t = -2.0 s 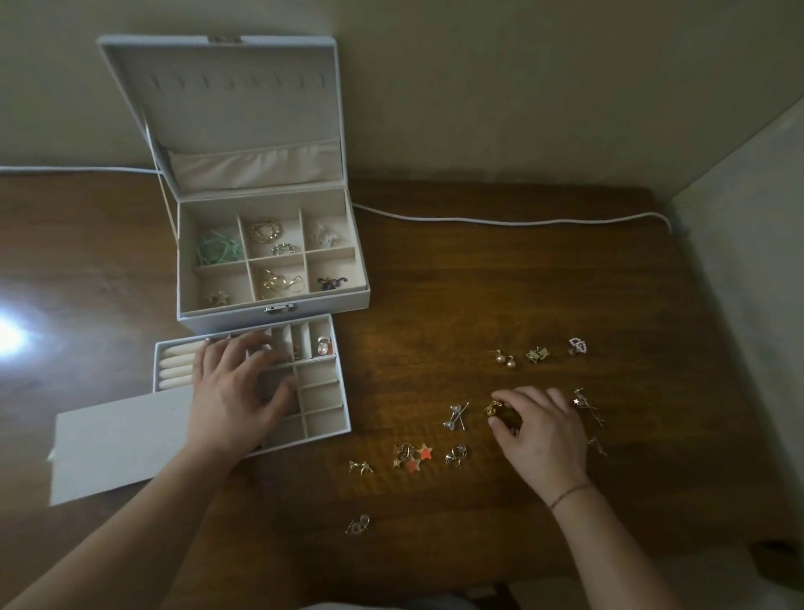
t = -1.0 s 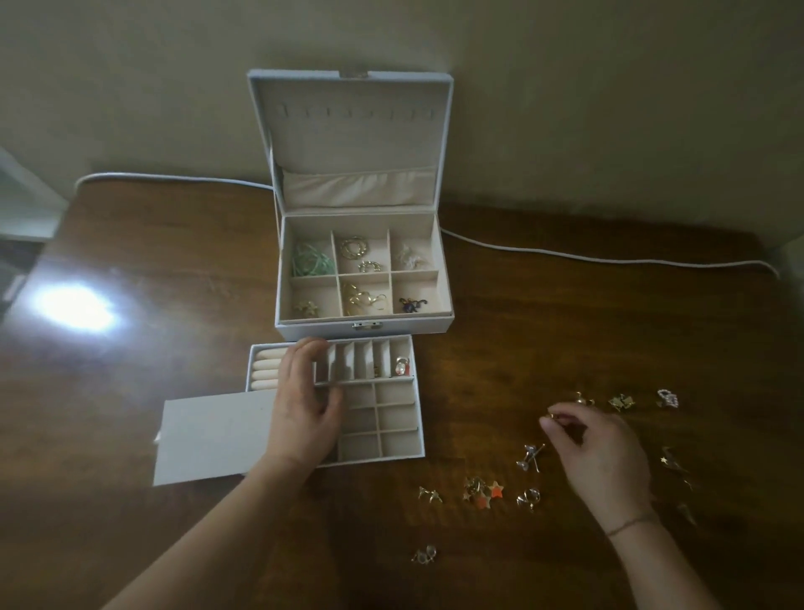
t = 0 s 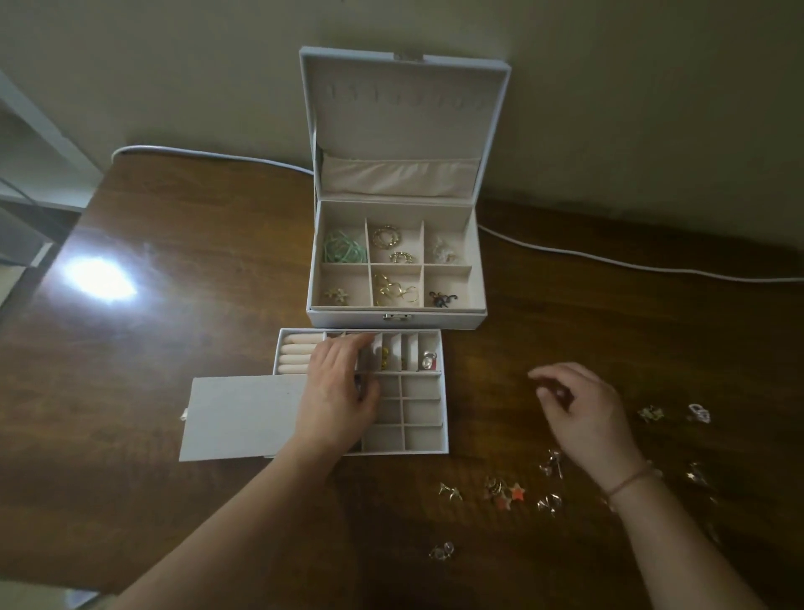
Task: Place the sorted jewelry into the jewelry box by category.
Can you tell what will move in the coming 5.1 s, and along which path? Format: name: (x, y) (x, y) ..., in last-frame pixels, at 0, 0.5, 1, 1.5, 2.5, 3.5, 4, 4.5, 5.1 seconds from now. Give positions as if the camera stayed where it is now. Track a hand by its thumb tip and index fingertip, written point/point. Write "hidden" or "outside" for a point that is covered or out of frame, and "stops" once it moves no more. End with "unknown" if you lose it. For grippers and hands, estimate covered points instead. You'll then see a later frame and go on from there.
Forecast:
silver stick earring: (549, 464) (549, 464) (544, 447) (533, 434) (533, 405) (344, 386) stops
silver stick earring: (557, 464) (557, 464) (554, 460) (541, 446) (517, 416) (517, 416) (515, 401) (378, 394) (378, 395)
left hand: (371, 375)/(371, 340) (371, 376)/(372, 343) (351, 370)/(370, 349) (339, 406)/(343, 386) (329, 409)/(308, 353) (330, 406)/(330, 382) (330, 409)/(333, 382) (323, 407)/(313, 366) (324, 406)/(316, 367)
right hand: (537, 391)/(524, 374) (562, 469)/(549, 455) (561, 452)/(552, 450) (553, 435)/(541, 434) (535, 408)/(531, 404) (535, 421)/(527, 398) (507, 419)/(506, 407) (455, 357)/(446, 347) (393, 394)/(391, 396)

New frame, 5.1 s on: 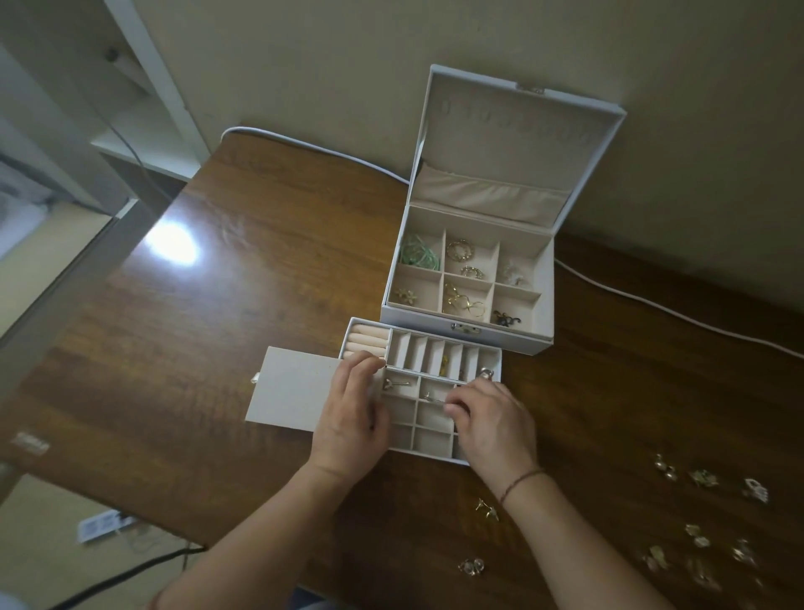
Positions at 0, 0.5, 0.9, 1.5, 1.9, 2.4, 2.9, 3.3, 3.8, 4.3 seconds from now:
silver stick earring: (433, 399) (406, 390) stops
gold ball earrings: (665, 468) (665, 468) (665, 468) (660, 466) (662, 456) (582, 391) (430, 356) (428, 362) stops
left hand: (382, 398)/(385, 360) (381, 403)/(387, 366) (398, 408)/(392, 376) (400, 406)/(396, 376) (399, 407)/(399, 376) (394, 409)/(400, 378) (393, 408)/(398, 376) (394, 408)/(398, 378) (392, 408)/(397, 379) (409, 408)/(394, 377)
right hand: (447, 400)/(444, 403) (426, 400)/(415, 389) (641, 481)/(644, 462) (667, 470)/(660, 454) (664, 467)/(659, 444) (583, 403)/(578, 382) (430, 358)/(431, 346) (442, 364)/(436, 359) (455, 386)/(451, 379) (713, 506)/(729, 476)

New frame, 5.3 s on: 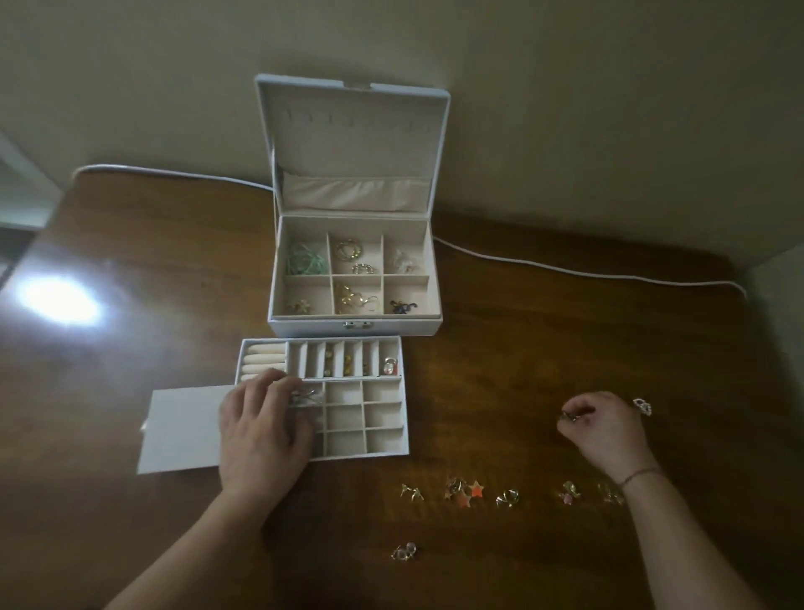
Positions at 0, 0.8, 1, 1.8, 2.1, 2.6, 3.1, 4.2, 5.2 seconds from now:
white divided jewelry tray: (323, 396) (323, 396) (323, 396) (316, 394) (325, 411) (340, 398) stops
gold square earrings: (574, 416) (330, 390) (324, 388) (359, 396) stops
silver hoop earrings: (507, 499) (507, 499) (507, 499) (507, 499) (507, 499) (503, 495) (515, 502) (402, 396) (402, 396)
left hand: (303, 416)/(296, 385) (306, 426)/(302, 392) (309, 432)/(310, 404) (323, 455)/(327, 452) (326, 475)/(328, 471) (330, 471)/(335, 465) (328, 468)/(326, 455) (337, 468)/(328, 464) (343, 457)/(342, 449)
right hand: (557, 421)/(559, 410) (332, 389)/(334, 371) (344, 408)/(337, 383) (499, 511)/(513, 476) (501, 508)/(509, 476) (505, 503)/(505, 473) (500, 503)/(499, 497) (423, 424)/(408, 406) (559, 506)/(556, 495)

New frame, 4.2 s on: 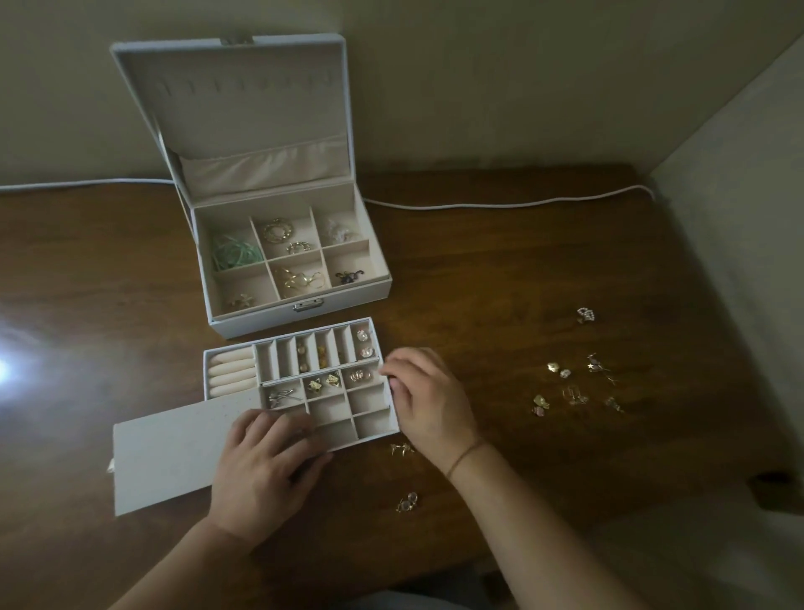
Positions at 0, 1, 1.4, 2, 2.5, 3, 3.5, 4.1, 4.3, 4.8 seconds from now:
yellow and pink flower earrings: (540, 405) (546, 416) (513, 382) (306, 399) stops
shiny dangling earrings: (595, 366) (595, 366) (595, 366) (595, 366) (595, 366) (596, 365) (576, 346) (349, 366) (337, 391) (344, 396)
left hand: (327, 448)/(317, 446) (330, 435)/(327, 428) (313, 442)/(324, 439) (306, 446)/(325, 444) (306, 452)/(321, 446) (315, 439)/(319, 441) (317, 441)/(323, 440) (314, 451)/(326, 444) stops
right hand: (400, 382)/(381, 369) (537, 420)/(533, 411) (504, 386)/(495, 373) (297, 402)/(289, 390) (416, 389)/(411, 371) (598, 377)/(598, 360) (581, 356)/(579, 348) (360, 372)/(350, 370) (343, 388)/(334, 387) (352, 408)/(342, 396)

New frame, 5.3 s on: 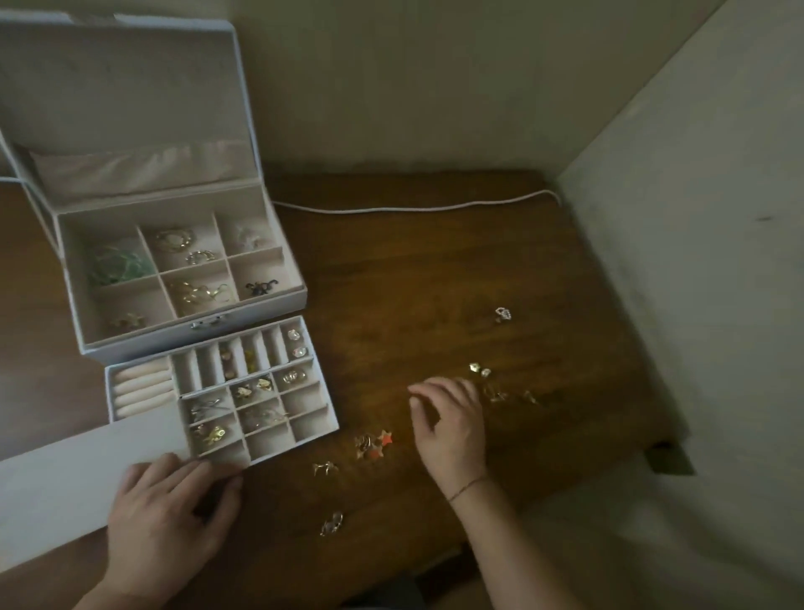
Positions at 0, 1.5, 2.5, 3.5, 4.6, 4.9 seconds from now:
thin gold drop earrings: (530, 397) (380, 356) (301, 406) (278, 413) (299, 403) (304, 400)
right hand: (416, 398)/(410, 388) (380, 353)/(381, 386) (299, 409)/(295, 394) (279, 415)/(274, 414) (291, 430)/(282, 419) (318, 420)/(320, 409)

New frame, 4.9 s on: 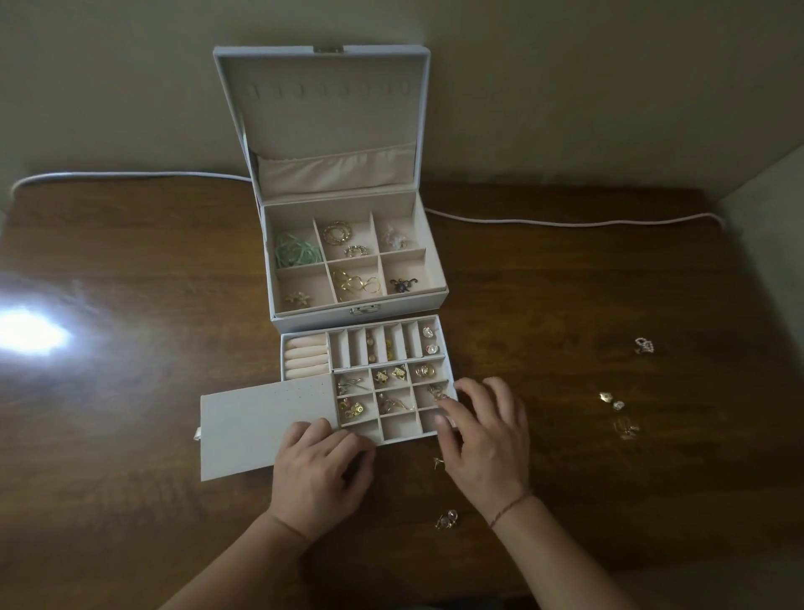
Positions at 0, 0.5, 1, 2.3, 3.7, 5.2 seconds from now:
white heart earrings: (643, 345) (643, 345) (643, 345) (585, 348) hidden (364, 436)
gold wire earrings: (626, 428) (626, 428) (626, 428) (626, 428) (626, 428) (589, 449)
left hand: (369, 450)/(365, 451) (364, 458)/(366, 451) (358, 458)/(326, 423) (356, 453)/(333, 417) (350, 447)/(330, 421) (352, 458)/(356, 421)
right hand: (445, 417)/(446, 407) (442, 423)/(446, 398) (463, 433)/(461, 399) (599, 350)/(586, 336) (353, 440)/(335, 412) (580, 458)/(570, 448)

